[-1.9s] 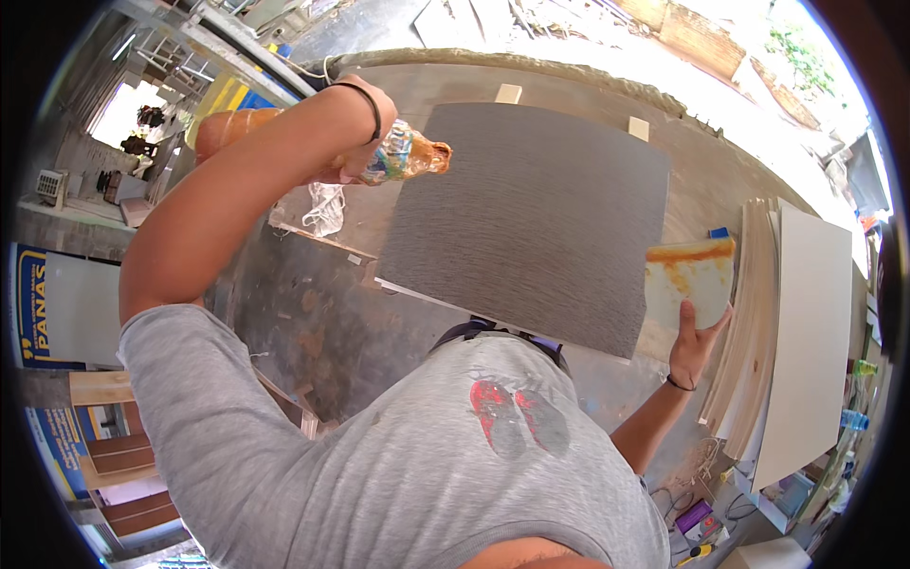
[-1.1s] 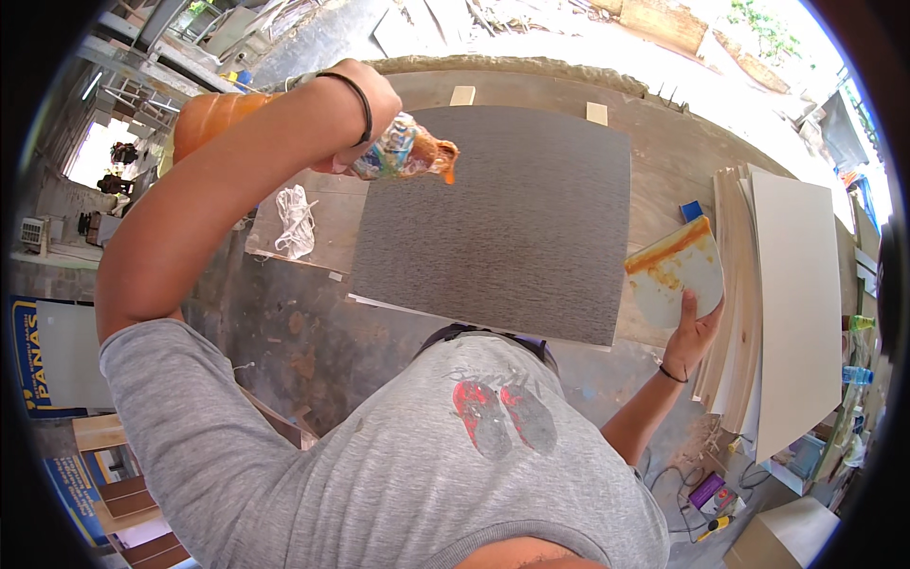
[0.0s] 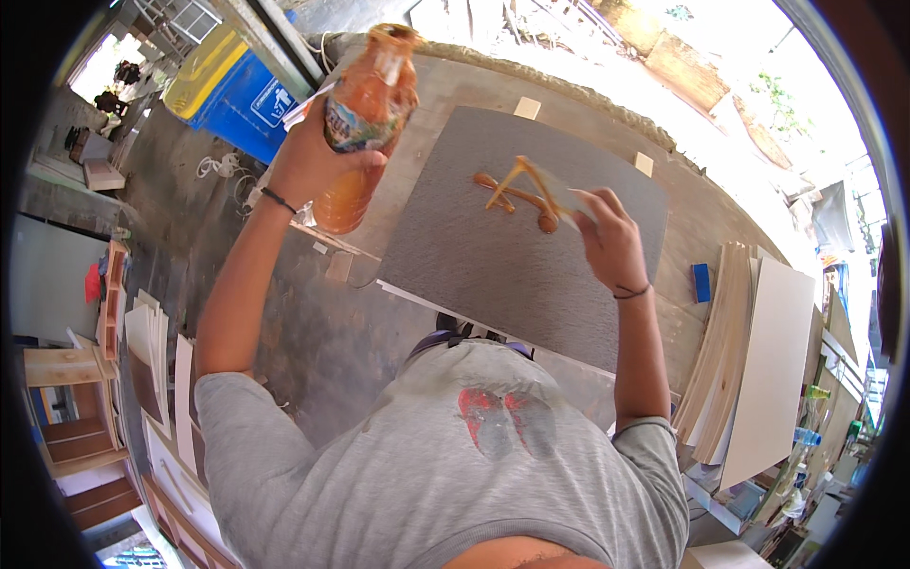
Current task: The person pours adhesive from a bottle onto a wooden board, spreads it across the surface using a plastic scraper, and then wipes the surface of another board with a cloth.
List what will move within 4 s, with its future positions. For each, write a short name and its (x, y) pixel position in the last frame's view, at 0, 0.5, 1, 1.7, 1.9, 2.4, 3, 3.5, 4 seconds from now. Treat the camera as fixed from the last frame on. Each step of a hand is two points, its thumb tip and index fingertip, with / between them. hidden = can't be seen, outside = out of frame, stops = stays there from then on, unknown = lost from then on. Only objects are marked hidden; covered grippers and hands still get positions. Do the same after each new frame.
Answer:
plastic bottle of orange adhesive: (361, 131) (330, 155) (324, 158) stops
white plastic scraper: (547, 192) (603, 203) (611, 215) (558, 233) (523, 213) (418, 161) (487, 169) (474, 64) (541, 165)
left hand: (380, 156)/(342, 97) (358, 163)/(314, 153) (440, 244)/(394, 196) (484, 290)/(463, 234) (473, 266)/(430, 223) (444, 235)/(406, 223) (445, 239)/(403, 231) stops
right hand: (582, 215)/(578, 188) (625, 245)/(634, 219) (638, 224)/(646, 210) (575, 219)/(566, 207) (540, 199)/(528, 184) (432, 150)/(415, 133) (506, 162)/(497, 143) (484, 65)/(485, 42) (555, 169)/(563, 143)

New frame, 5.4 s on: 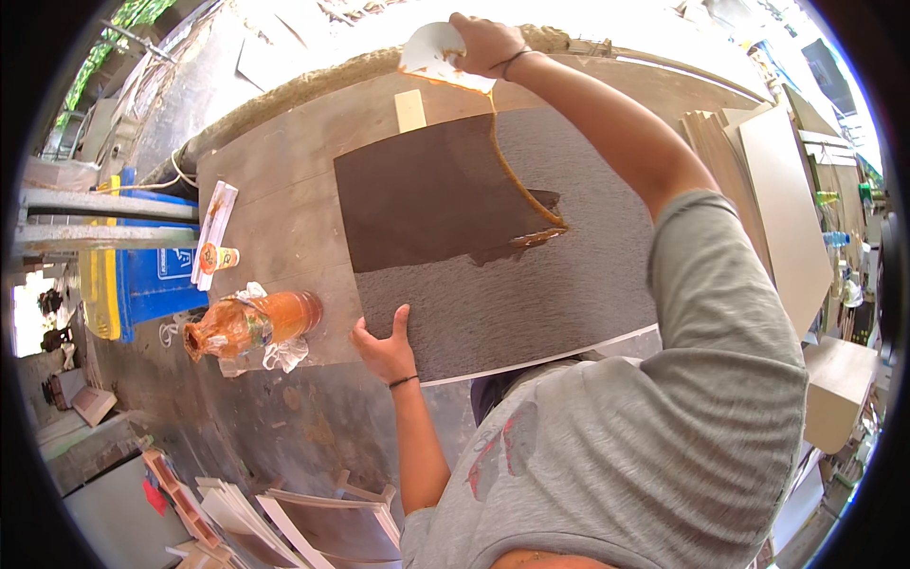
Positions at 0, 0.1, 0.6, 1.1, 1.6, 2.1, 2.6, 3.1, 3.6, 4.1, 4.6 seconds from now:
white plastic scraper: (441, 58) (472, 75) (496, 101) (583, 204) (568, 116) (603, 97) (604, 212) (587, 187) (619, 184) (682, 174) (693, 226)
right hand: (451, 55)/(456, 27) (489, 75)/(491, 41) (503, 93)/(500, 67) (598, 196)/(593, 170) (581, 119)/(587, 84) (613, 93)/(623, 75) (615, 204)/(635, 179) (596, 193)/(618, 172) (621, 194)/(657, 170) (684, 181)/(714, 174) (690, 227)/(716, 220)

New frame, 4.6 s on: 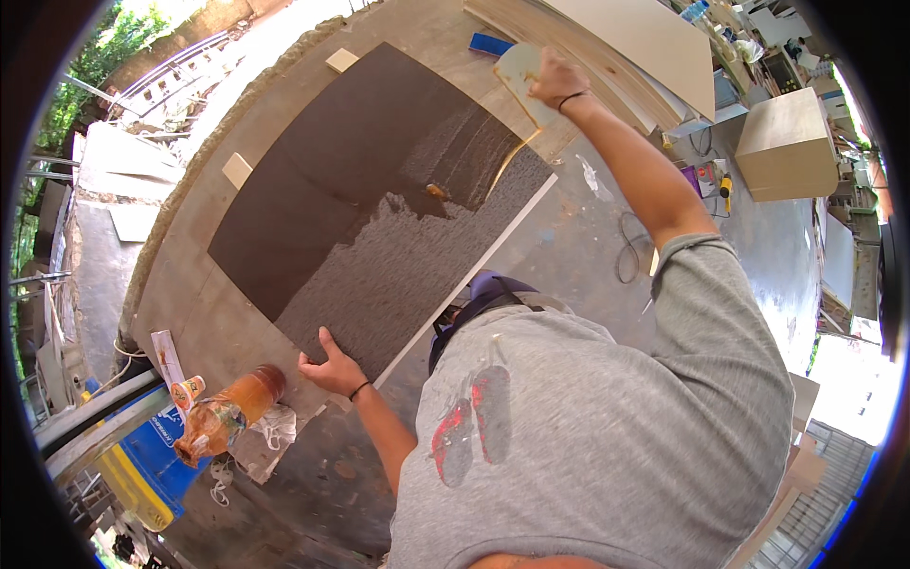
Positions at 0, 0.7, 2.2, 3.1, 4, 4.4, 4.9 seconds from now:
white plastic scraper: (523, 80) (487, 110) (338, 201) (305, 310) (365, 238) (332, 369) (371, 429)
dark brown laminate board: (381, 208) (381, 208) (381, 208) (370, 217) (360, 216) (369, 213) (359, 192)
left hand: (321, 329)/(306, 353) (325, 324)/(305, 347) (332, 324)/(314, 343) (379, 372)/(372, 371) (372, 369)/(370, 373) (394, 365)/(393, 362) (468, 279)/(451, 267)
right hand: (519, 82)/(540, 60) (492, 104)/(498, 49) (368, 181)/(346, 208) (292, 324)/(294, 312) (368, 264)/(356, 251) (361, 372)/(345, 364) (389, 413)/(376, 412)

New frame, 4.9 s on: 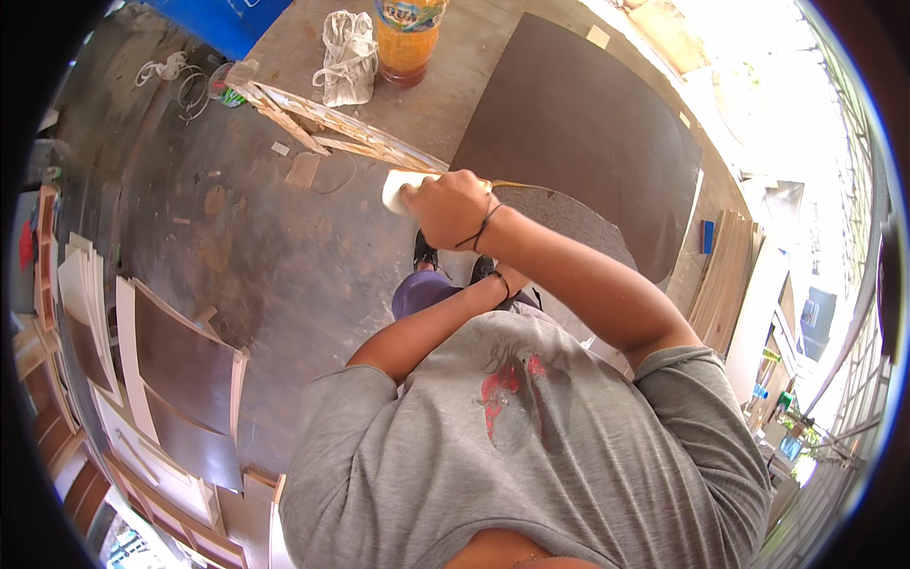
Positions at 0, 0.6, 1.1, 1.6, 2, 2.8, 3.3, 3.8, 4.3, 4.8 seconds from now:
white plastic scraper: (408, 192) (536, 194) (490, 165) (590, 174) (555, 194) (563, 213) (638, 212) (621, 222) (610, 240) (616, 256)
dark brown laminate board: (576, 156) (595, 170) (583, 162) (587, 168) (580, 166) (593, 176) (600, 178) (608, 186) (612, 181) (622, 197)
left hand: (550, 269)/(552, 251) (550, 233)/(537, 241) (568, 240)/(556, 250) (574, 244)/(565, 250) (569, 253)/(560, 252) (505, 234)/(510, 236) (479, 206)/(483, 207) (478, 206)/(479, 208) (481, 204)/(466, 189) (492, 212)/(469, 188)
right hand: (444, 212)/(434, 197) (542, 221)/(526, 188) (515, 191)/(505, 178) (598, 197)/(587, 178) (591, 228)/(573, 196) (586, 239)/(568, 219) (651, 243)/(640, 213) (635, 250)/(616, 226) (627, 278)/(613, 248) (616, 291)/(607, 261)

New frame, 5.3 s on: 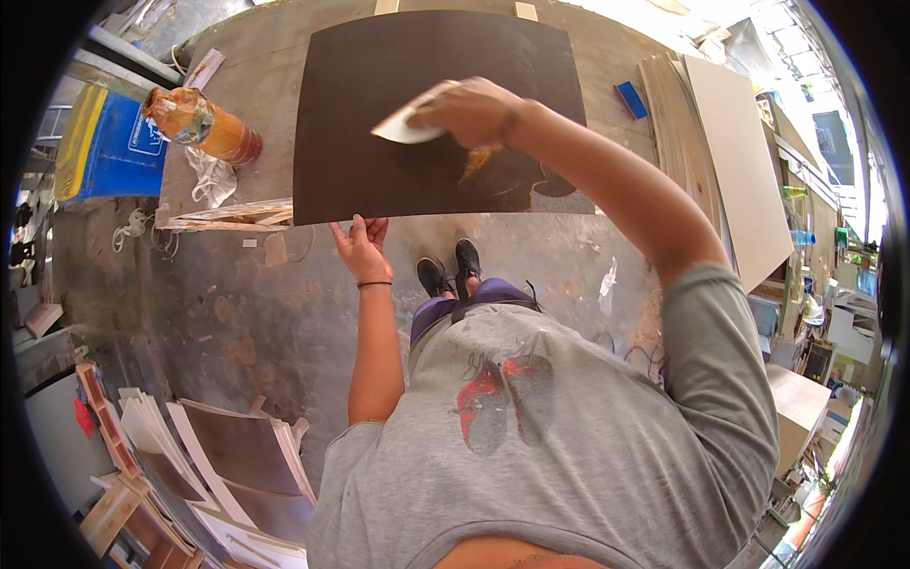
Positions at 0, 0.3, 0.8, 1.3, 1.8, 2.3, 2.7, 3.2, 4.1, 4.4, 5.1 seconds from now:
white plastic scraper: (412, 117) (432, 141) (555, 182) (580, 247) (508, 196) (520, 212) (525, 153) (478, 129) (470, 239) (367, 94) (142, 85)
dark brown laminate board: (441, 114) (440, 121) (445, 122) (451, 118) (441, 123) (441, 122) (444, 112) (438, 117) (434, 115) (400, 119) (400, 119)
left hand: (358, 216)/(333, 212) (359, 218)/(337, 216) (413, 225)/(385, 217) (422, 219)/(384, 214) (428, 222)/(388, 215) (430, 222)/(389, 214) (428, 223)/(387, 214) (432, 229)/(389, 217) (419, 241)/(395, 214) (415, 238)/(397, 212) (236, 182)/(209, 190)
right hand: (453, 125)/(415, 124) (472, 141)/(434, 150) (591, 191)/(552, 187) (614, 251)/(580, 241) (548, 204)/(513, 194) (555, 226)/(527, 222) (527, 183)/(513, 156) (502, 155)/(497, 147) (510, 251)/(485, 233) (405, 110)/(366, 75) (159, 78)/(140, 76)

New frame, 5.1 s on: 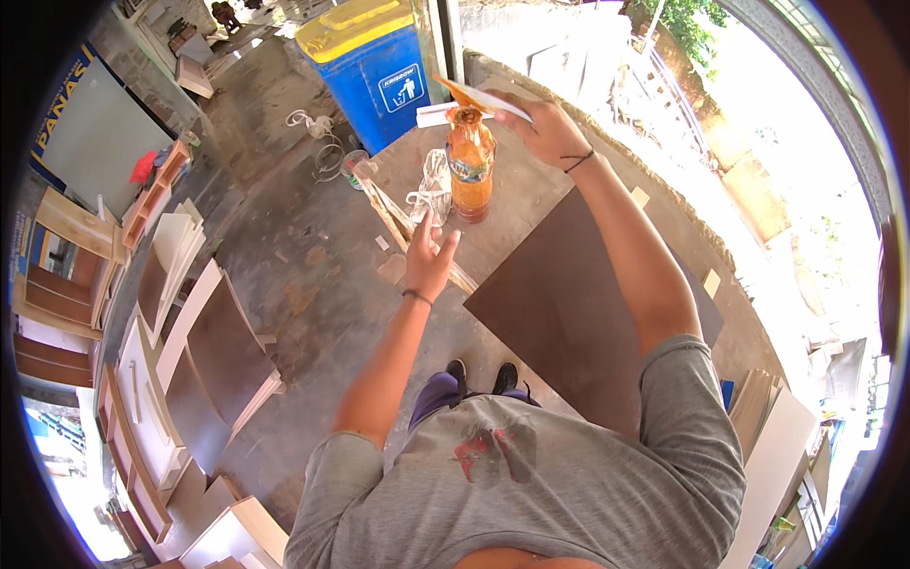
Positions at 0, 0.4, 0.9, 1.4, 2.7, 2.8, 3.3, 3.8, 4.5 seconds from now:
white plastic scraper: (483, 101) (478, 110) (511, 130) (560, 137) (613, 438) (624, 433) (647, 454) (492, 327) (248, 200)
dark brown laminate board: (583, 306) (583, 306) (583, 306) (583, 306) (607, 307) (615, 304) (566, 258) (258, 209) (180, 247)
left hand: (459, 234)/(431, 211) (487, 171)/(457, 140) (492, 176)/(462, 143) (487, 178)/(460, 145) (507, 228)/(540, 258) (520, 231)/(558, 261) (412, 228)/(466, 217) (185, 296)/(198, 262) (145, 319)/(154, 289)
right hand: (500, 116)/(487, 91) (516, 133)/(493, 111) (543, 155)/(520, 132) (568, 163)/(567, 140) (617, 458)/(625, 432) (626, 455)/(633, 429) (643, 475)/(651, 443) (518, 342)/(481, 305) (255, 189)/(251, 188)

